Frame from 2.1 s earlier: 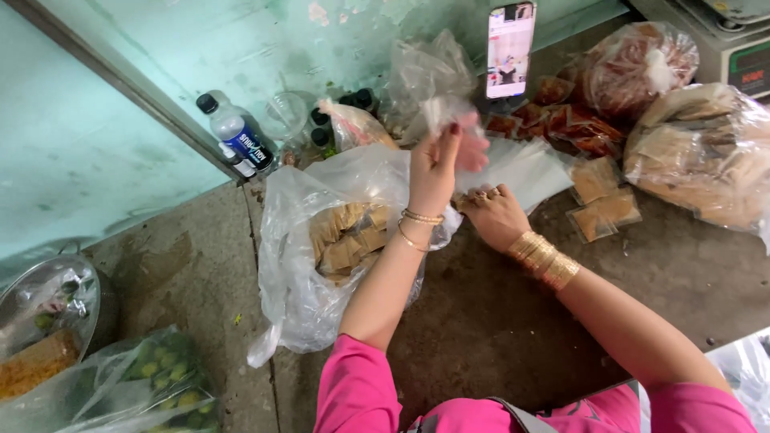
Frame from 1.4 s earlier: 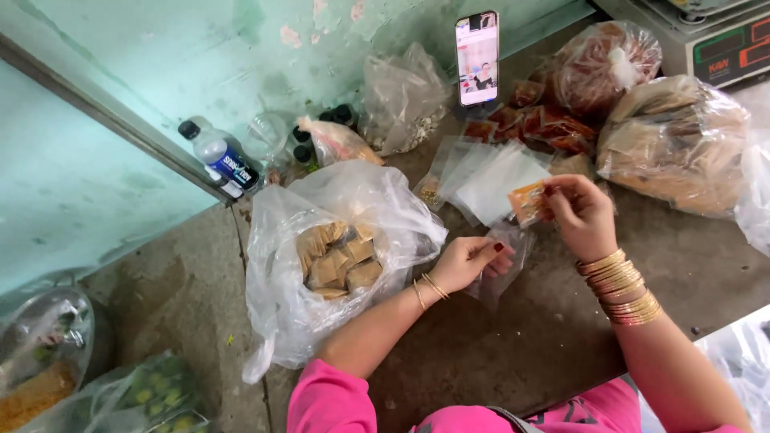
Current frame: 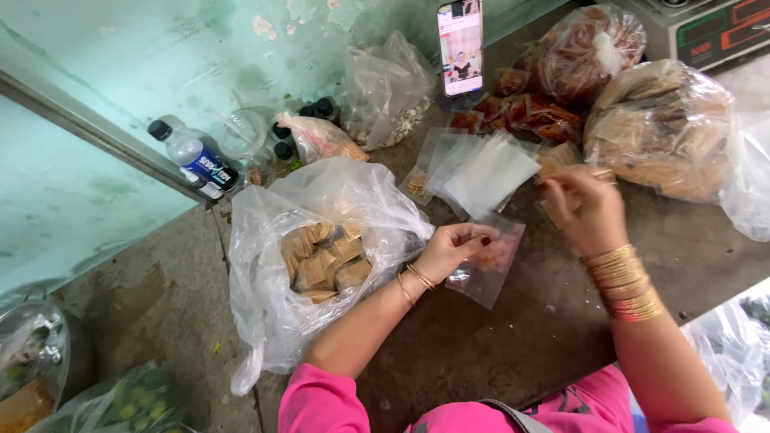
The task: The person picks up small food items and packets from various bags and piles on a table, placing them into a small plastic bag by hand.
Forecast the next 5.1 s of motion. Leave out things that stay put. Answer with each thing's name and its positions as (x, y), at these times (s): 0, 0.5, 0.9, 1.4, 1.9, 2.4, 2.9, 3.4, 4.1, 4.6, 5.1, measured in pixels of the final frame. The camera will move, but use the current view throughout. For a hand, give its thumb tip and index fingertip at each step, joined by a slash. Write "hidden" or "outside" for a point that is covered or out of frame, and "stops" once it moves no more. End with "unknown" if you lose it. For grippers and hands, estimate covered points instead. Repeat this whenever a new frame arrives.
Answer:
small clear plastic bag: (487, 261) (490, 258) (490, 260) (489, 259) (488, 259) (487, 258) (492, 238) (504, 227) (500, 231) (499, 233) (505, 231)
tan seasoning packet: (563, 192) (536, 197) (512, 205) (518, 200) (502, 212) (498, 227) hidden hidden hidden hidden hidden
left hand: (488, 234)/(495, 229) (494, 244)/(498, 238) (488, 242)/(491, 236) (490, 240)/(493, 235) (478, 234)/(481, 229) (484, 239)/(488, 229) (489, 250)/(502, 243) (492, 250)/(506, 236) (493, 251)/(503, 245) stops
right hand: (546, 184)/(542, 175) (540, 197)/(548, 195) (507, 204)/(515, 198) (524, 196)/(524, 188) (504, 215)/(509, 209) (507, 213)/(504, 202) (497, 200)/(490, 213) (565, 125)/(562, 127) (526, 171)/(530, 162) (530, 181)/(535, 171) (539, 173)/(547, 166)

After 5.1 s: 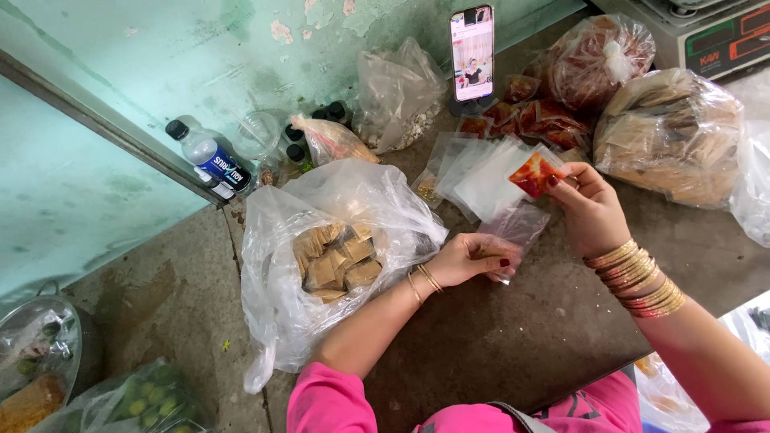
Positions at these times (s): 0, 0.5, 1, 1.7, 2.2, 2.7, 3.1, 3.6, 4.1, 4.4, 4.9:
small clear plastic bag: (515, 236) (510, 238) (508, 242) (509, 252) outside outside hidden hidden hidden hidden hidden
red sauce packet: (535, 176) (531, 197) (515, 223) (509, 265) outside outside hidden hidden hidden hidden hidden
stack of clear plastic bags: (487, 177) (487, 177) (487, 177) (487, 177) (487, 177) (487, 177) (487, 177) (487, 177) (502, 175) (520, 178) (488, 248)
left hand: (507, 259)/(517, 249) (504, 254)/(516, 240) (504, 256)/(515, 245) (509, 271)/(517, 246) (515, 266)/(524, 254) (522, 264)/(523, 264) (438, 195)/(442, 186) (466, 152)/(434, 144) (496, 175)/(485, 171) (528, 187)/(521, 192) (516, 237)/(524, 229)
right hand: (549, 178)/(557, 171) (552, 199)/(554, 189) (539, 209)/(541, 200) (518, 251)/(518, 249) outside outside outside (519, 241)/(513, 209) (507, 231)/(506, 213) (526, 196)/(524, 175) (493, 258)/(480, 253)

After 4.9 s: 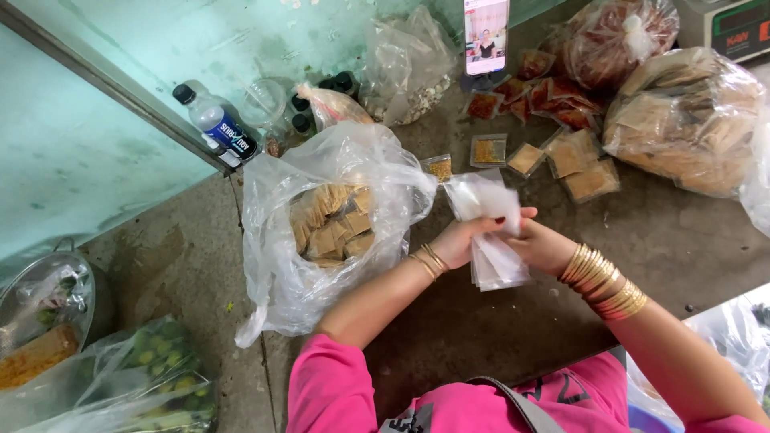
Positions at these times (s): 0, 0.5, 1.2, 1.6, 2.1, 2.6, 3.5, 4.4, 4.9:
stack of clear plastic bags: (491, 229) (478, 223) (457, 225) (459, 216) (457, 216) (460, 221) (469, 221) stops
small clear plastic bag: hidden hidden (499, 230) (498, 222) (489, 229) (498, 233) (511, 241) (508, 231) (513, 236)
yellow seasoning packet: (488, 150) (488, 150) (489, 155) (481, 128) (507, 128) (533, 161) (536, 170) (537, 166) (529, 171)
red sauce packet: (484, 106) (484, 106) (484, 106) (480, 98) (505, 116) (536, 153) (543, 141) (546, 137) (532, 145)
tan seasoning packet: (526, 159) (526, 159) (526, 159) (526, 159) (526, 159) (548, 184) (526, 181) (520, 182) (519, 192)
left hand: (518, 217)/(527, 210) (512, 232)/(500, 212) (485, 230)/(483, 214) (486, 213)/(485, 217) (483, 213)/(490, 212) (497, 216)/(495, 208) (491, 226)/(485, 225) (496, 222)/(488, 213) (496, 223)/(490, 218)
right hand: (495, 238)/(483, 233) (501, 219)/(509, 197) (496, 153)/(502, 124) (490, 115)/(491, 116) (519, 117)/(519, 103) (532, 176)/(546, 145) (540, 162)/(544, 164) (546, 158)/(544, 155) (538, 167)/(542, 168)

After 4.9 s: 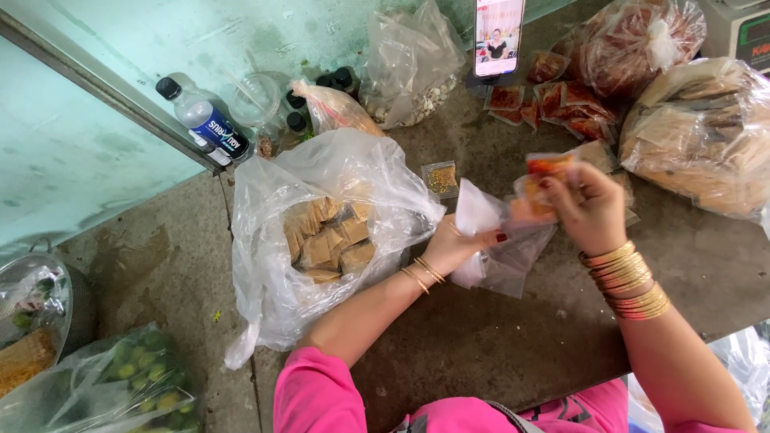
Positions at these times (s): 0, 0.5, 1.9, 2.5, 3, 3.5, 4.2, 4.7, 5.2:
stack of clear plastic bags: (474, 229) (464, 223) (467, 232) (500, 284) (507, 273) (499, 267) (487, 240) (480, 230) (513, 272)
small clear plastic bag: (519, 251) (505, 240) (519, 242) outside hidden hidden hidden hidden hidden
yellow seasoning packet: (540, 188) (519, 204) (523, 243) outside hidden hidden hidden hidden hidden
red sauce packet: (549, 166) (522, 195) hidden hidden hidden hidden hidden hidden hidden
tan seasoning packet: (529, 210) (508, 224) hidden hidden hidden hidden hidden hidden hidden
small clear plastic bag: hidden hidden hidden hidden hidden hidden (533, 261) (531, 248) (546, 315)
pile of red sauce packets: (561, 106) (561, 106) (561, 106) (561, 106) (561, 106) (561, 106) (569, 108) (564, 131) (558, 137)
left hand: (502, 237)/(495, 230) (493, 224)/(485, 209) (492, 232)/(505, 218) (513, 286)/(526, 273) (531, 285)/(531, 265) (528, 288)/(522, 269) (522, 254)/(519, 245) (516, 233)/(514, 235) (534, 299)/(535, 289)
right hand: (548, 182)/(552, 183) (523, 196)/(525, 202) (550, 232)/(542, 235) outside outside (519, 273)/(524, 265) (515, 118)/(527, 78) (507, 169)/(509, 133) (494, 157)/(501, 125)

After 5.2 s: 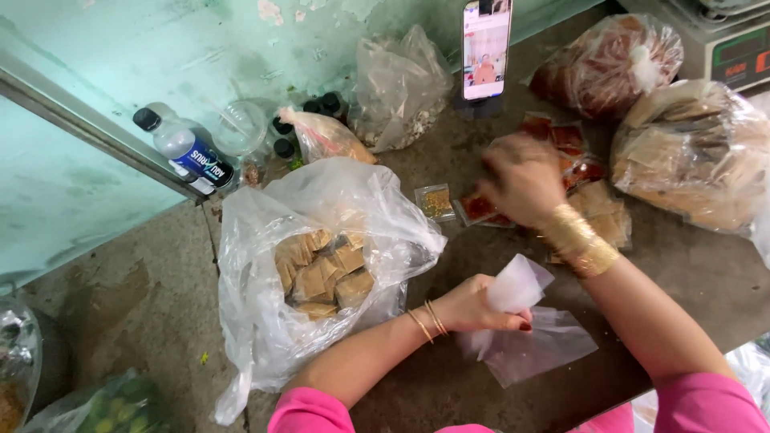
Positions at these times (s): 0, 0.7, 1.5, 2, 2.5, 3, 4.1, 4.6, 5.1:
stack of clear plastic bags: (505, 301) (489, 284) (469, 269) (472, 270) (472, 264) (462, 260) (469, 258) (470, 263) (463, 259)
small clear plastic bag: (541, 345) (535, 311) (509, 273) (512, 268) (506, 270) (501, 274) (508, 286) (506, 291) (501, 291)
yellow seasoning packet: (434, 202) (475, 202) (563, 246) (583, 217) (561, 221) (553, 224) (566, 213) (523, 240) (516, 247)
tan seasoning packet: hidden hidden hidden (556, 232) (528, 235) (520, 243) (506, 263) hidden hidden
left hand: (528, 329)/(528, 318) (527, 307)/(524, 300) (509, 277)/(504, 275) (501, 277)/(495, 276) (497, 266)/(497, 264) (491, 258)/(489, 271) (489, 271)/(486, 263) (502, 274)/(495, 260) (497, 266)/(491, 255)
right hand: (479, 182)/(484, 150) (479, 211)/(494, 191) (570, 259)/(574, 238) (594, 226)/(608, 219) (569, 229)/(581, 223) (563, 232)/(574, 229) (577, 215)/(594, 213) (531, 242)/(537, 232) (529, 247)/(533, 238)

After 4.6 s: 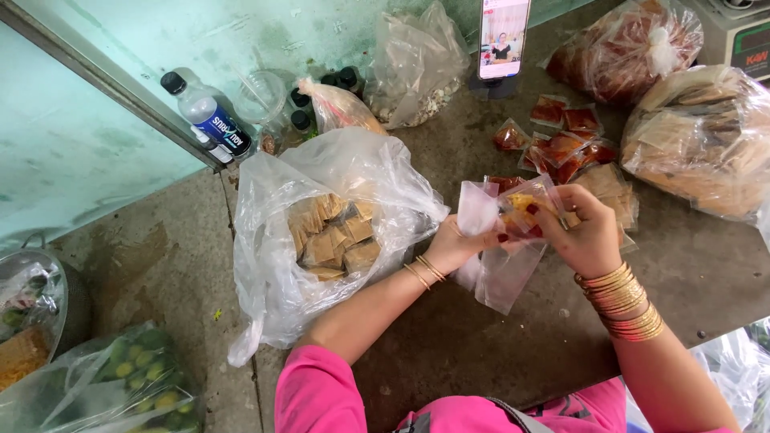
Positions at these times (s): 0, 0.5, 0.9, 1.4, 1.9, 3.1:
stack of clear plastic bags: (475, 227) (469, 224) (468, 222) (463, 218) (465, 221) (527, 303)
small clear plastic bag: (509, 265) (505, 265) (499, 265) (501, 255) (500, 256) outside
yellow seasoning packet: (528, 207) (521, 213) (520, 211) (520, 212) (504, 238) hidden
left hand: (506, 238)/(499, 226) (501, 231)/(496, 221) (507, 230)/(501, 220) (495, 222)/(491, 211) (500, 225)/(491, 214) (549, 313)/(548, 293)
right hand: (535, 206)/(542, 197) (533, 212)/(537, 202) (533, 202)/(542, 196) (529, 216)/(539, 203) (514, 214)/(506, 218) outside

